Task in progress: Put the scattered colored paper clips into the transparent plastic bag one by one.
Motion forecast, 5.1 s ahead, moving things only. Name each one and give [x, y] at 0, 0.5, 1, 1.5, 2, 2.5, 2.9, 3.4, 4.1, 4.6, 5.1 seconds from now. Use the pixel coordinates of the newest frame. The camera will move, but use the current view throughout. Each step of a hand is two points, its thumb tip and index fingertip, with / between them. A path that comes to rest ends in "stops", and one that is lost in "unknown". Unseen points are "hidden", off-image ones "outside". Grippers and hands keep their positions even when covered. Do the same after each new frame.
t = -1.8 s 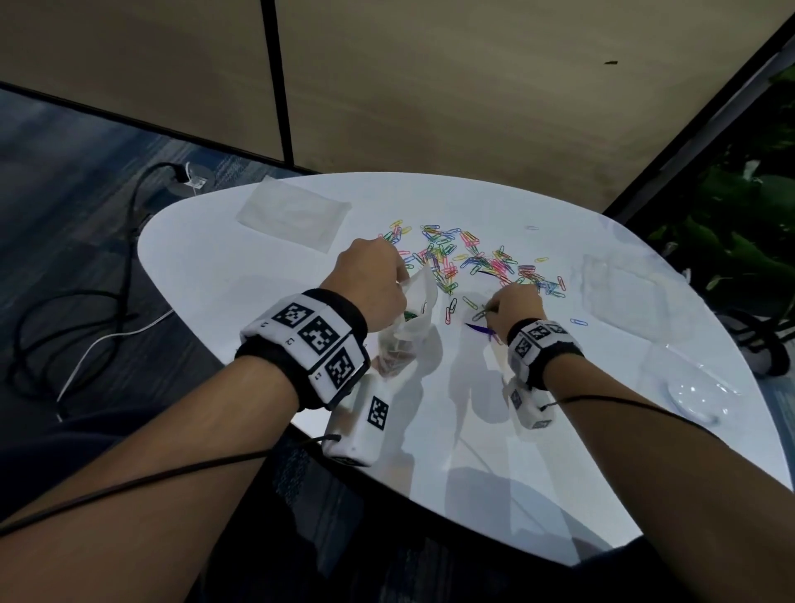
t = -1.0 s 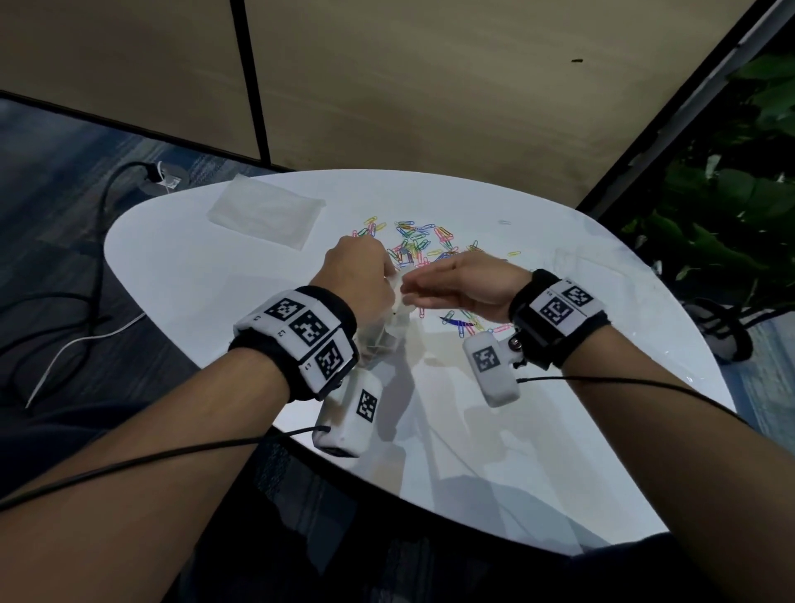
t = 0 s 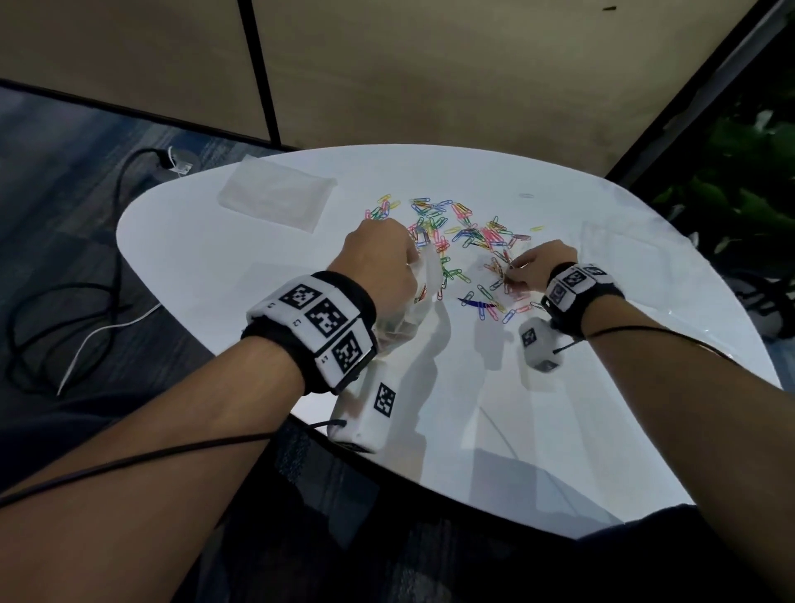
transparent plastic bag: [412, 298] [447, 306] [439, 293] [427, 289] [424, 293] [424, 308] [429, 305] [423, 306] [416, 296] [417, 295] [420, 301]
bunch of colored paper clips: [507, 272] [461, 277] hidden hidden hidden hidden hidden hidden hidden hidden hidden
bunch of colored paper clips: hidden hidden hidden hidden [488, 258] [526, 244] [456, 257] [437, 262] hidden hidden hidden
bunch of colored paper clips: hidden hidden hidden hidden hidden hidden hidden hidden [510, 301] [497, 293] [449, 255]
left hand: [396, 268]/[415, 267] [445, 276]/[456, 279] [427, 256]/[443, 250] [414, 253]/[432, 252] [412, 255]/[429, 257] [425, 259]/[439, 257] [429, 258]/[448, 259] [421, 261]/[440, 259] [401, 253]/[418, 253] [401, 255]/[417, 253] [416, 255]/[429, 252]
right hand: [507, 277]/[509, 271] [470, 266]/[460, 269] [482, 216]/[477, 223] [519, 230]/[525, 215] [502, 265]/[496, 264] [536, 230]/[528, 232] [465, 246]/[461, 247] [446, 265]/[436, 273] [501, 307]/[524, 281] [513, 299]/[498, 305] [460, 251]/[447, 247]

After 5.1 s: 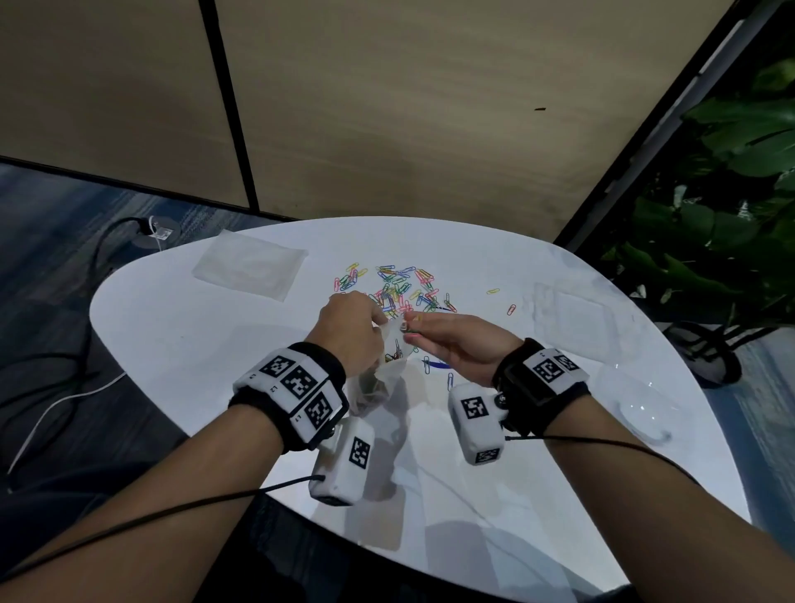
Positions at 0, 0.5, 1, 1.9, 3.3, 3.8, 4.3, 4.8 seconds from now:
transparent plastic bag: [380, 370] [376, 367] [362, 361] [352, 367] [303, 368] stops
bunch of colored paper clips: [405, 327] [385, 344] hidden hidden hidden hidden hidden hidden
bunch of colored paper clips: hidden hidden hidden [427, 353] [412, 345] [395, 322] [412, 302] [312, 350]
left hand: [375, 328]/[387, 324] [362, 332]/[376, 328] [339, 327]/[354, 322] [331, 337]/[346, 333] [267, 336]/[287, 335] [284, 336]/[306, 337] [291, 332]/[307, 334] [281, 326]/[296, 329]
right hand: [414, 324]/[404, 320] [393, 316]/[390, 323] [485, 317]/[495, 306] [436, 349]/[437, 357] [397, 356]/[416, 337] [404, 323]/[400, 321] [414, 298]/[410, 302] [321, 330]/[311, 326]

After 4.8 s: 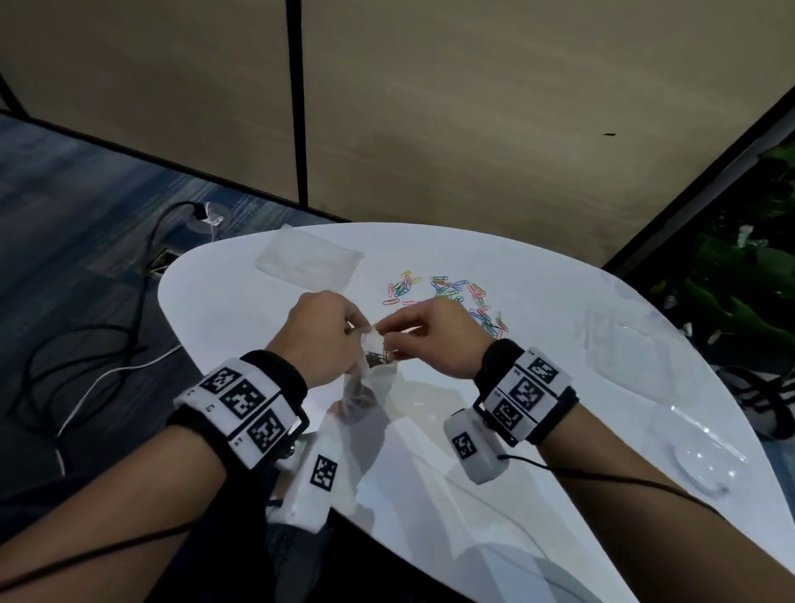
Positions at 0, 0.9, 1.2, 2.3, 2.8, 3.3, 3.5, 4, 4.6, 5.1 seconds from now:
transparent plastic bag: [369, 377] [325, 342] [329, 344] [328, 344] [334, 344] [356, 341] [379, 341] [395, 354] [373, 346] [379, 349]
bunch of colored paper clips: hidden hidden hidden hidden hidden [455, 330] [443, 307] [402, 308] hidden hidden
left hand: [352, 329]/[366, 334] [315, 308]/[319, 315] [317, 314]/[325, 320] [308, 316]/[323, 314] [320, 315]/[332, 317] [340, 316]/[354, 317] [365, 316]/[376, 317] [383, 311]/[392, 312] [358, 312]/[369, 315] [362, 316]/[376, 316]
right hand: [389, 338]/[379, 333] [405, 330]/[405, 333] [436, 312]/[432, 315] [363, 345]/[359, 328] [439, 347]/[425, 323] [455, 327]/[456, 326] [447, 298]/[440, 299] [429, 291]/[416, 291] [434, 286]/[440, 275] [456, 313]/[453, 310]

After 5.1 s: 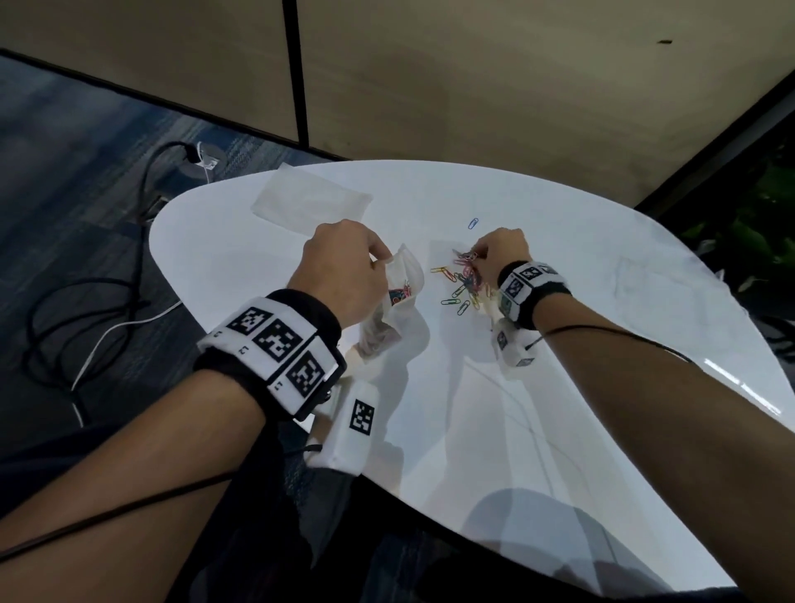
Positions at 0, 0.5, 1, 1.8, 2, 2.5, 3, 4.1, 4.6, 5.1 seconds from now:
transparent plastic bag: [394, 301] [416, 303] [408, 318] [401, 301] [404, 302] [413, 301] [403, 301] [405, 298] [402, 299] [384, 301]
bunch of colored paper clips: [470, 260] [454, 260] [425, 278] hidden hidden hidden hidden hidden hidden hidden
left hand: [374, 264]/[390, 263] [412, 267]/[425, 270] [414, 264]/[425, 268] [383, 266]/[396, 264] [390, 268]/[402, 266] [400, 264]/[415, 265] [388, 263]/[399, 262] [392, 263]/[404, 265] [385, 262]/[400, 264] [366, 261]/[379, 262]
right hand: [476, 260]/[473, 257] [456, 265]/[447, 265] [429, 286]/[431, 297] [504, 283]/[483, 253] [510, 285]/[498, 281] [489, 257]/[481, 255] [481, 230]/[468, 231] [466, 240]/[457, 240] [471, 232]/[461, 234] [441, 310]/[433, 278]

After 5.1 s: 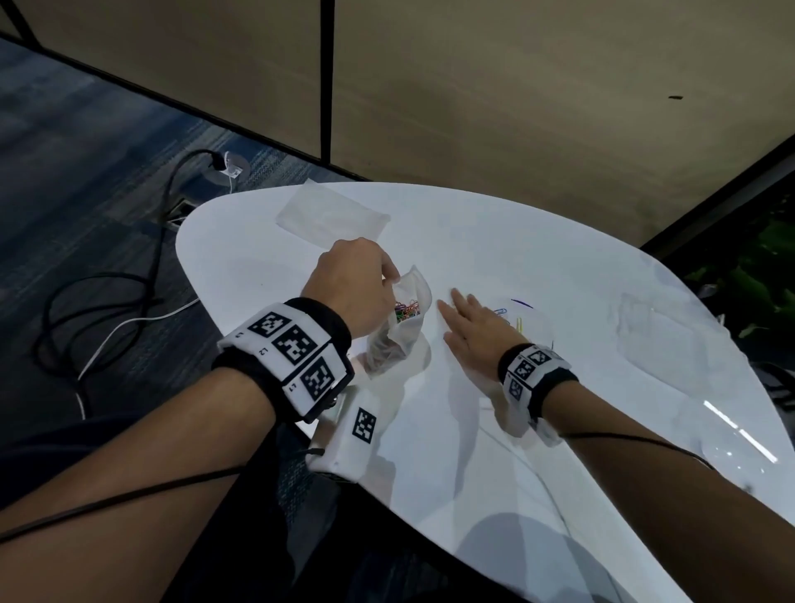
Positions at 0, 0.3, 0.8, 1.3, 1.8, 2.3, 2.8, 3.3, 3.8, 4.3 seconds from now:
transparent plastic bag: [400, 318] [406, 322] [436, 317] [437, 340] [432, 321] [432, 321] [462, 330] [492, 362] [471, 341] [403, 337]
bunch of colored paper clips: hidden hidden hidden hidden hidden [499, 348] [538, 323] [508, 330] hidden hidden
left hand: [386, 279]/[398, 281] [394, 283]/[406, 284] [423, 288]/[438, 288] [446, 298]/[456, 301] [423, 284]/[433, 288] [425, 288]/[434, 291] [448, 305]/[460, 307] [503, 314]/[515, 320] [453, 297]/[471, 304] [387, 292]/[403, 297]
right hand: [450, 331]/[444, 300] [496, 344]/[488, 331] [521, 299]/[514, 295] [456, 322]/[443, 310] [515, 322]/[521, 311] [512, 373]/[498, 362] [534, 331]/[535, 327] [516, 338]/[501, 331] [561, 352]/[561, 353] [472, 364]/[465, 331]

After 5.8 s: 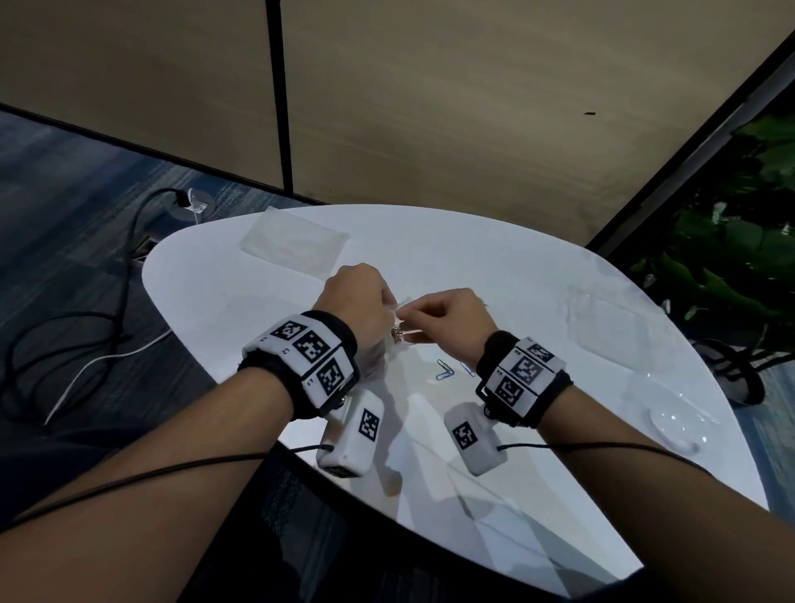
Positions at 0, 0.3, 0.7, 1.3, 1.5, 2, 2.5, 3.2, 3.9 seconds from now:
bunch of colored paper clips: hidden hidden hidden hidden hidden [451, 370] [451, 370] [441, 362] [422, 353]
left hand: [385, 303]/[395, 303] [370, 302]/[389, 305] [361, 304]/[378, 305] [363, 306]/[378, 304] [365, 306]/[382, 305] [376, 305]/[389, 305] [368, 304]/[382, 307] stops
right hand: [403, 311]/[399, 315] [487, 361]/[498, 353] [441, 369]/[453, 338] [450, 370]/[444, 373] [452, 363]/[447, 361] [413, 303]/[409, 298] [462, 339]/[448, 329] [460, 371]/[461, 384] [430, 353]/[427, 361]

